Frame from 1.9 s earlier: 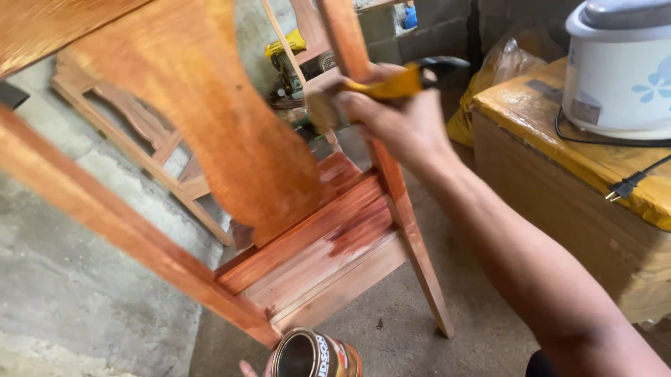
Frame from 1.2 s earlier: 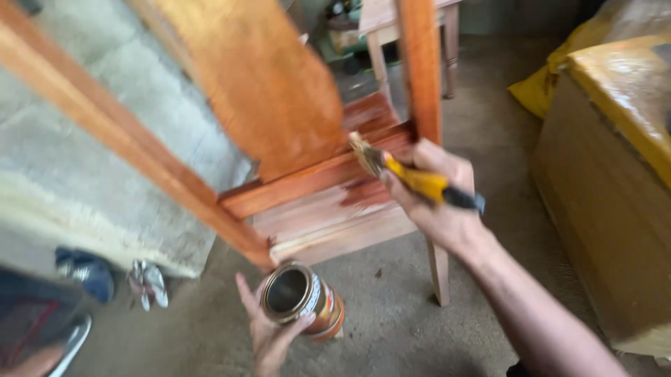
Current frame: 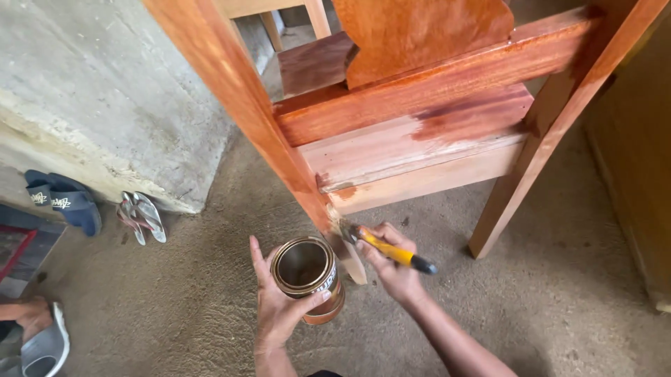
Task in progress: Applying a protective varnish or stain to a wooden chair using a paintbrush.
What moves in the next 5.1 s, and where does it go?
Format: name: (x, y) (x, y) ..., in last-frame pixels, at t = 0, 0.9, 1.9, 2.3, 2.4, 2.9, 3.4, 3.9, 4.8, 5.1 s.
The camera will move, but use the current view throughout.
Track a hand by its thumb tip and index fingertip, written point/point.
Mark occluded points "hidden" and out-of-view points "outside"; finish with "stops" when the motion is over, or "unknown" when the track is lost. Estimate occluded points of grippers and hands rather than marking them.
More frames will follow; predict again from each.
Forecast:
yellow-handled paintbrush: (380, 244) (381, 221) (366, 250) (372, 253) (379, 236) (374, 256) (379, 267) (387, 258) (380, 261) (376, 266)
right hand: (360, 246)/(364, 243) (376, 215)/(373, 221) (363, 243)/(359, 246) (364, 251)/(367, 250) (365, 233)/(362, 236) (361, 254)/(365, 253) (371, 258)/(365, 258) (378, 255)/(379, 256) (368, 262)/(369, 260) (373, 256)/(369, 262)

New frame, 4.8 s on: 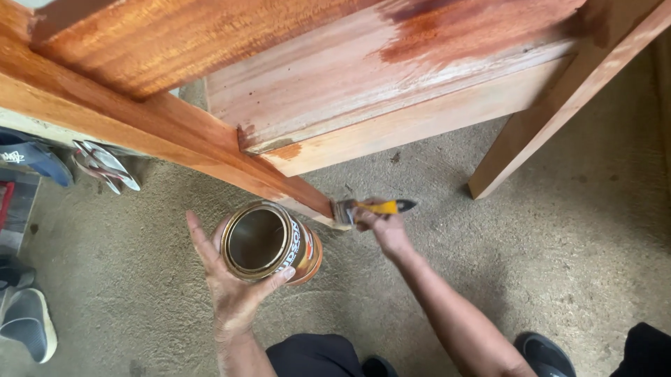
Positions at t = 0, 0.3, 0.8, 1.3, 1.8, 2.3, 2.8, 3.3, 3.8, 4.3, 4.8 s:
yellow-handled paintbrush: (371, 209) (368, 214) (370, 209) (384, 206) (375, 214) (373, 220) (381, 210) (376, 210) (375, 220) (378, 201) (349, 245)
open varnish can: (269, 245) (270, 245) (271, 245) (270, 245) (271, 246) (271, 245) (268, 246) (267, 244) (267, 247) (256, 249) (197, 260)
left hand: (289, 271)/(189, 217) (288, 274)/(192, 216) (289, 270)/(188, 218) (287, 269)/(188, 220) (288, 273)/(192, 218) (290, 273)/(191, 219) (289, 272)/(188, 219) (287, 272)/(186, 220) (286, 272)/(184, 222) (275, 268)/(169, 221) (221, 253)/(103, 268)
right hand: (358, 212)/(359, 209) (364, 204)/(361, 210) (357, 209)/(358, 207) (377, 205)/(375, 203) (368, 214)/(372, 209) (363, 222)/(366, 219) (374, 208)/(375, 206) (367, 207)/(368, 207) (362, 221)/(367, 224) (368, 202)/(367, 199) (354, 246)/(339, 238)

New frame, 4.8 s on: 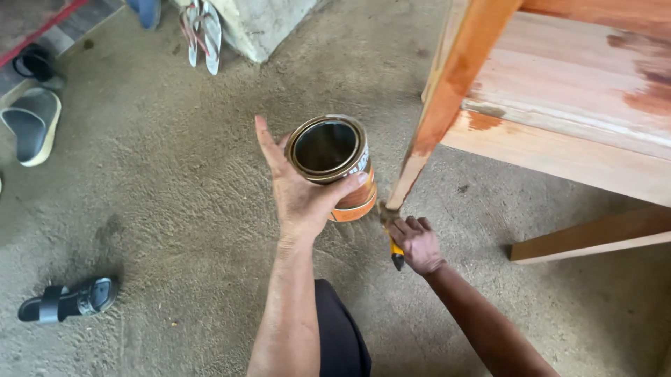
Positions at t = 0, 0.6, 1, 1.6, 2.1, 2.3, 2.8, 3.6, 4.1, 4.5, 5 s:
yellow-handled paintbrush: (392, 237) (391, 236) (402, 226) (403, 244) (415, 234) (395, 242) (392, 246) (404, 237) (452, 188) (419, 220) (425, 214)
open varnish can: (332, 165) (320, 159) (319, 163) (348, 161) (336, 145) (328, 158) (320, 161) (326, 155) (324, 162) (322, 158) (323, 170)
left hand: (359, 172)/(251, 121) (351, 171)/(246, 122) (350, 170)/(244, 123) (379, 183)/(270, 112) (378, 177)/(251, 125) (360, 175)/(234, 133) (348, 171)/(234, 134) (355, 166)/(243, 125) (347, 167)/(242, 135) (344, 164)/(233, 136) (349, 172)/(233, 140)
right hand: (396, 239)/(387, 226) (397, 238)/(389, 221) (404, 226)/(399, 214) (408, 239)/(402, 223) (410, 227)/(411, 212) (396, 244)/(391, 233) (397, 244)/(389, 231) (408, 241)/(402, 225) (437, 186)/(440, 167) (420, 221)/(417, 207) (432, 202)/(426, 186)

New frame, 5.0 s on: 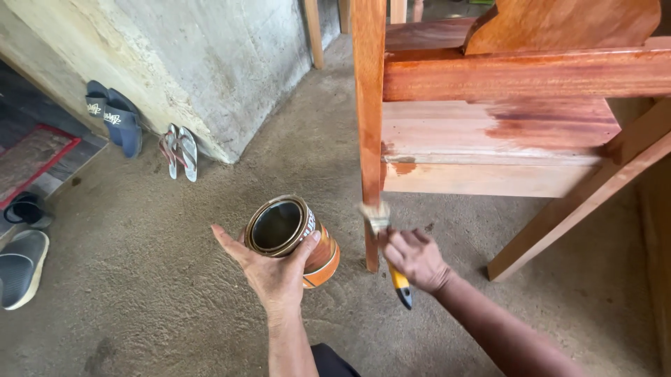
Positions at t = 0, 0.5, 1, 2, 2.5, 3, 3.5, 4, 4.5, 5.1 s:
yellow-handled paintbrush: (390, 257) (396, 211) (392, 198) (444, 256) (440, 275) (484, 243) (479, 205) (473, 217) (503, 214) (442, 210)
open varnish can: (291, 239) (299, 240) (299, 242) (416, 260) (414, 259) (409, 242) (353, 219) (351, 216) (351, 214) (350, 220)
left hand: (312, 235)/(212, 231) (321, 236)/(223, 228) (324, 236)/(221, 226) (434, 299)/(397, 217) (430, 296)/(399, 208) (429, 274)/(385, 200) (384, 243)/(295, 185) (377, 240)/(295, 181) stops
right hand: (394, 245)/(383, 232) (389, 212)/(385, 194) (384, 194)/(376, 178) (427, 268)/(437, 257) (444, 287)/(427, 272) (462, 245)/(464, 241) (470, 203)/(469, 192) (469, 199)/(475, 202) (497, 196)/(505, 199) (425, 199)/(430, 198)

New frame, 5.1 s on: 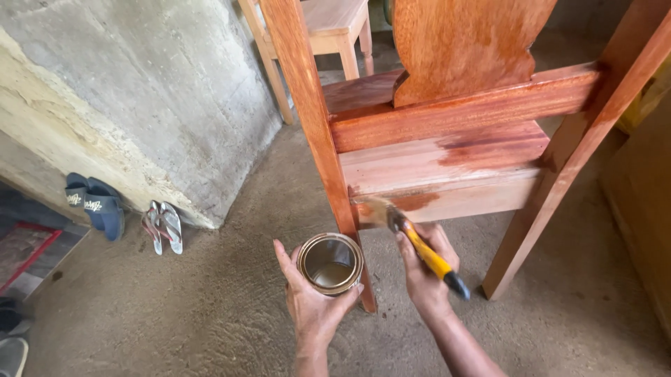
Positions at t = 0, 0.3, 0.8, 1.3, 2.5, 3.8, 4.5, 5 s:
yellow-handled paintbrush: (415, 241) (412, 242) (570, 237) (528, 222) (411, 215) (522, 255) (534, 251) (565, 211)
right hand: (398, 233)/(402, 231) (395, 231)/(401, 229) (557, 213)/(565, 221) (508, 212)/(514, 212) (404, 211)/(384, 201) (506, 236)/(515, 239) (526, 230)/(535, 239) (554, 205)/(572, 210)

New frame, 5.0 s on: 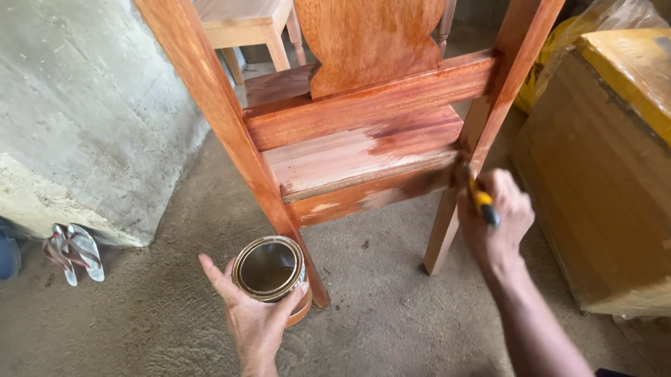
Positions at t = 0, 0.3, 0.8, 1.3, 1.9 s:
yellow-handled paintbrush: (476, 192) (481, 160) (448, 156) (436, 159) (399, 271)
open varnish can: (273, 278) (274, 279) (274, 278) (280, 283) (367, 273)
left hand: (301, 284)/(199, 260) (303, 287)/(200, 260) (306, 287)/(200, 262) (309, 293)/(205, 262) (386, 299)/(340, 243)
right hand: (466, 187)/(481, 190) (496, 142)/(503, 147) (439, 161)/(445, 146) (431, 159)/(454, 134) (380, 276)/(391, 263)

